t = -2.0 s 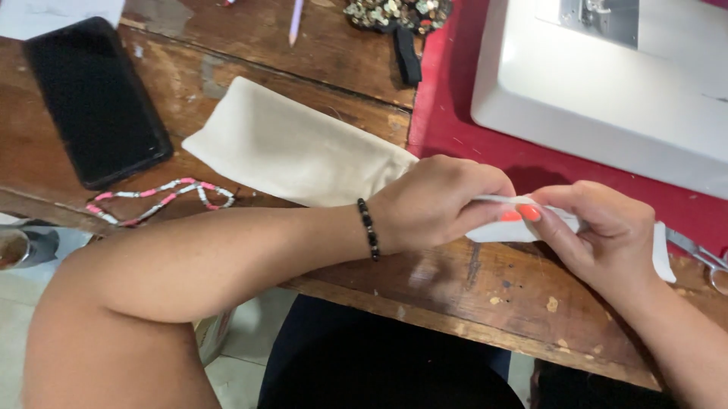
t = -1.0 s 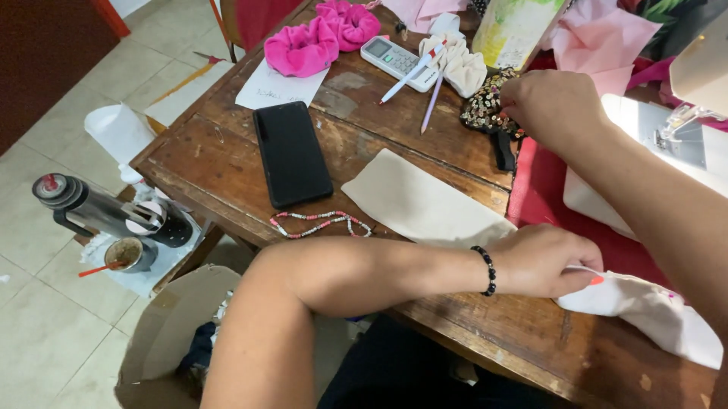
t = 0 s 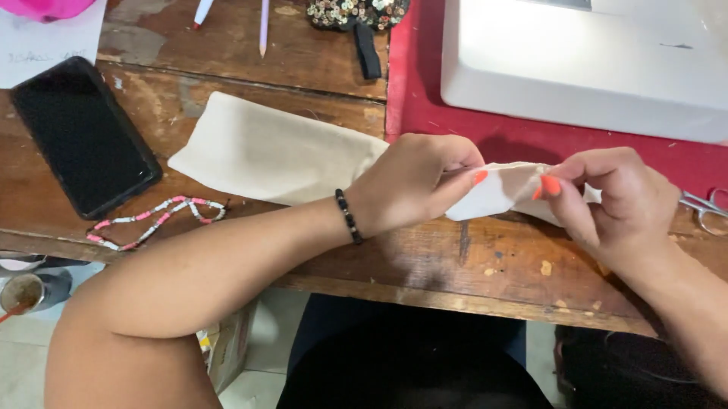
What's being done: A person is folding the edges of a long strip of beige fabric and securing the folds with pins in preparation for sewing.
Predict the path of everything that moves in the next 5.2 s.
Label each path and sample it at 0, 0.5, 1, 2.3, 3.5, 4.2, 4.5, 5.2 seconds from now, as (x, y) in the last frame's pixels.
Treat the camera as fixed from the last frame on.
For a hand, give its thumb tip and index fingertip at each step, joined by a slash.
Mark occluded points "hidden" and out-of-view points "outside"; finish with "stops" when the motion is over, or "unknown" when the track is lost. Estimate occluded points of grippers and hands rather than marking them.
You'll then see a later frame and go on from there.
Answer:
long beige fabric strip: (461, 204) (468, 206) (467, 207) (466, 209) (507, 214) (516, 199) (522, 202) (526, 213)
red-headed sewing pin: (543, 178) (509, 188) (499, 179) (509, 180) hidden hidden hidden hidden
left hand: (481, 172)/(478, 181) (481, 181)/(482, 183) (488, 183)/(484, 188) (497, 183)/(497, 187) (512, 179)/(524, 173) (480, 172)/(492, 182) (501, 181)/(497, 182) (514, 212)/(503, 204)
right hand: (552, 176)/(561, 174) (514, 196)/(532, 184) (509, 184)/(510, 178) (510, 196)/(511, 175) (526, 203)/(525, 191) (541, 188)/(531, 174) (544, 185)/(535, 171) (544, 200)/(529, 180)

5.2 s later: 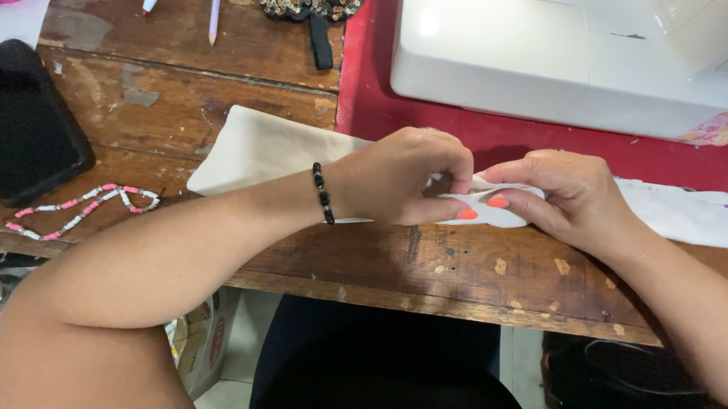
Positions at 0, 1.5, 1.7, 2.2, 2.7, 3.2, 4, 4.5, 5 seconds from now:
long beige fabric strip: (478, 210) (457, 215) (458, 218) (461, 219) (465, 218) (473, 218) (465, 209) (463, 203) (456, 190)
left hand: (464, 208)/(452, 199) (446, 195)/(426, 199) (458, 199)/(429, 197) (462, 214)/(433, 193) (460, 230)/(434, 194) (451, 209)/(432, 196) (441, 195)/(444, 184) (448, 185)/(445, 183) (439, 165)/(444, 171)
right hand: (498, 198)/(483, 178) (466, 217)/(478, 194) (467, 208)/(469, 195) (466, 202)/(463, 199) (468, 201)/(469, 196) (468, 203)/(467, 188) (471, 201)/(475, 191) (475, 190)/(471, 182) (450, 97)/(435, 85)

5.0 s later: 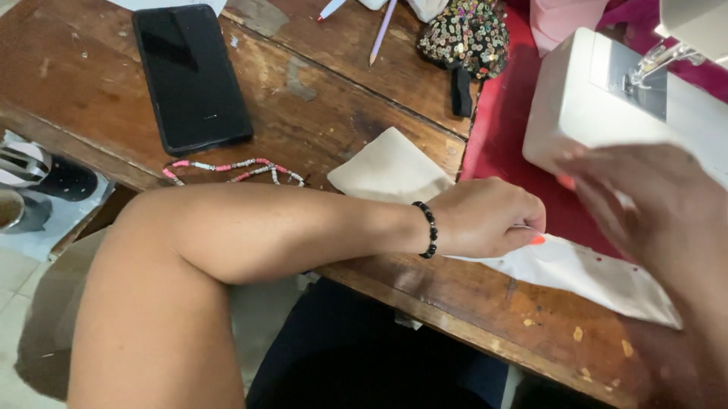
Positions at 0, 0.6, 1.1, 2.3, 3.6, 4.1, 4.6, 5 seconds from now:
long beige fabric strip: (540, 259) (536, 265) (540, 262) (554, 270) (553, 273) (556, 280) (557, 267) (555, 280)
teal-headed sewing pin: hidden hidden (484, 33) (566, 272) (571, 256) (579, 264) hidden hidden
left hand: (532, 232)/(530, 238) (529, 235)/(530, 245) (531, 238)/(530, 237) (551, 247)/(539, 253) (558, 254)/(554, 257) (551, 260)/(554, 264) (520, 248)/(538, 250) (537, 256)/(553, 255)
right hand: (571, 178)/(566, 165) (497, 42)/(486, 40) (496, 38)/(498, 30) (567, 277)/(577, 267) (568, 261)/(573, 264) (558, 278)/(574, 255) (586, 270)/(583, 247) (531, 263)/(554, 257)

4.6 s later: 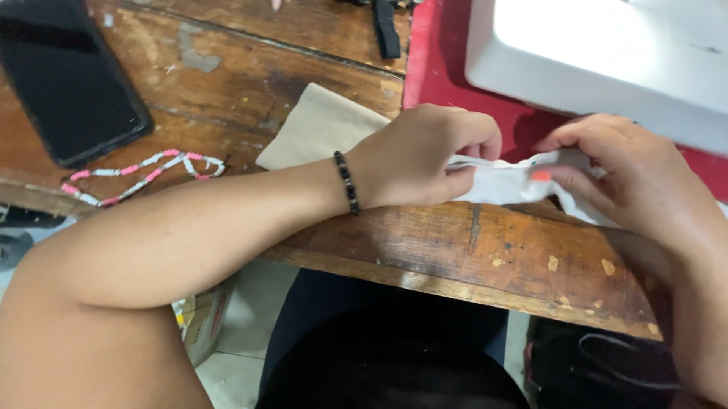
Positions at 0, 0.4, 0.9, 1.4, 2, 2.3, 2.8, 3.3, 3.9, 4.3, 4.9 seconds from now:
long beige fabric strip: (514, 182) (510, 195) (520, 191) (529, 189) (551, 175) (547, 191) (501, 170) (520, 158) (543, 169) (542, 167) (533, 173)
left hand: (468, 169)/(485, 167) (485, 173)/(498, 169) (470, 160)/(485, 155) (499, 167)/(517, 152) (506, 148)/(488, 151) (507, 168)/(497, 141) (490, 144)/(491, 137) (496, 129)/(491, 128) (502, 140)/(501, 144) (508, 142)/(504, 143) (502, 145)/(497, 144)
right hand: (549, 179)/(545, 153) (487, 184)/(511, 171) (513, 175)/(510, 161) (523, 164)/(515, 159) (516, 171)/(515, 154) (527, 165)/(520, 155) (518, 150)/(509, 150) (523, 70)/(523, 42) outside outside outside

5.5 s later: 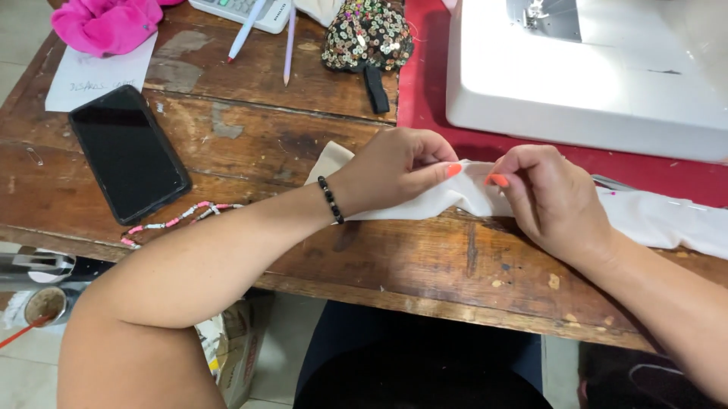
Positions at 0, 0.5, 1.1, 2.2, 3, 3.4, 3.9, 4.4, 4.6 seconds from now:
long beige fabric strip: (495, 195) (492, 196) (524, 179) (521, 175) (512, 179) (518, 196) (513, 168) (515, 169) (516, 180)
blue-headed sewing pin: (490, 182) (488, 177) (499, 192) (460, 193) (477, 189) (477, 189) hidden hidden hidden
left hand: (459, 169)/(452, 181) (465, 173)/(457, 181) (460, 170)/(454, 178) (463, 164)/(466, 156) (474, 182)/(476, 164) (454, 187)/(463, 159) (440, 189)/(445, 175) (450, 170)/(440, 176) (441, 176)/(424, 186)
right hand: (506, 176)/(510, 168) (499, 171)/(505, 165) (505, 193)/(516, 205) (481, 185)/(469, 195) (483, 190)/(484, 161) (500, 181)/(501, 174) (535, 164)/(530, 152) (532, 167)/(534, 155) (537, 180)/(524, 164)

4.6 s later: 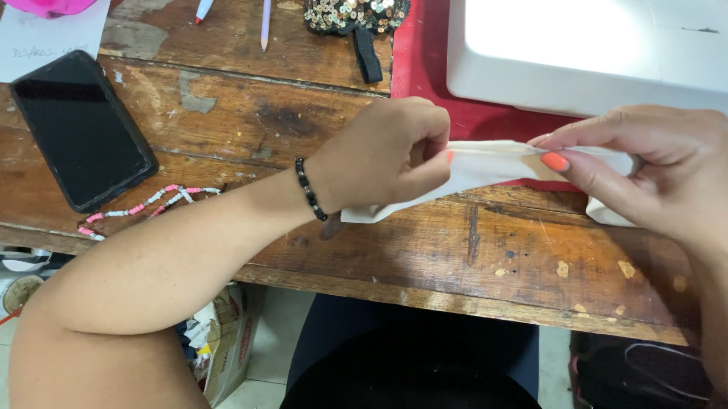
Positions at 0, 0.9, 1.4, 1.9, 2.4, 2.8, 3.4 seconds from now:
long beige fabric strip: (529, 161) (542, 183) (542, 179) (514, 194) (520, 194) (523, 178) (519, 185)
left hand: (445, 157)/(426, 168) (467, 179)/(456, 188) (469, 172)/(452, 178) (488, 206)/(489, 162) (482, 180)/(477, 174) (458, 169)/(453, 164) (471, 163)/(470, 169)
right hand: (553, 162)/(538, 144) (526, 188)/(531, 174) (525, 191)/(523, 176) (520, 198)/(515, 175) (514, 179)/(518, 167) (514, 180)/(521, 157) (514, 167)/(520, 157)

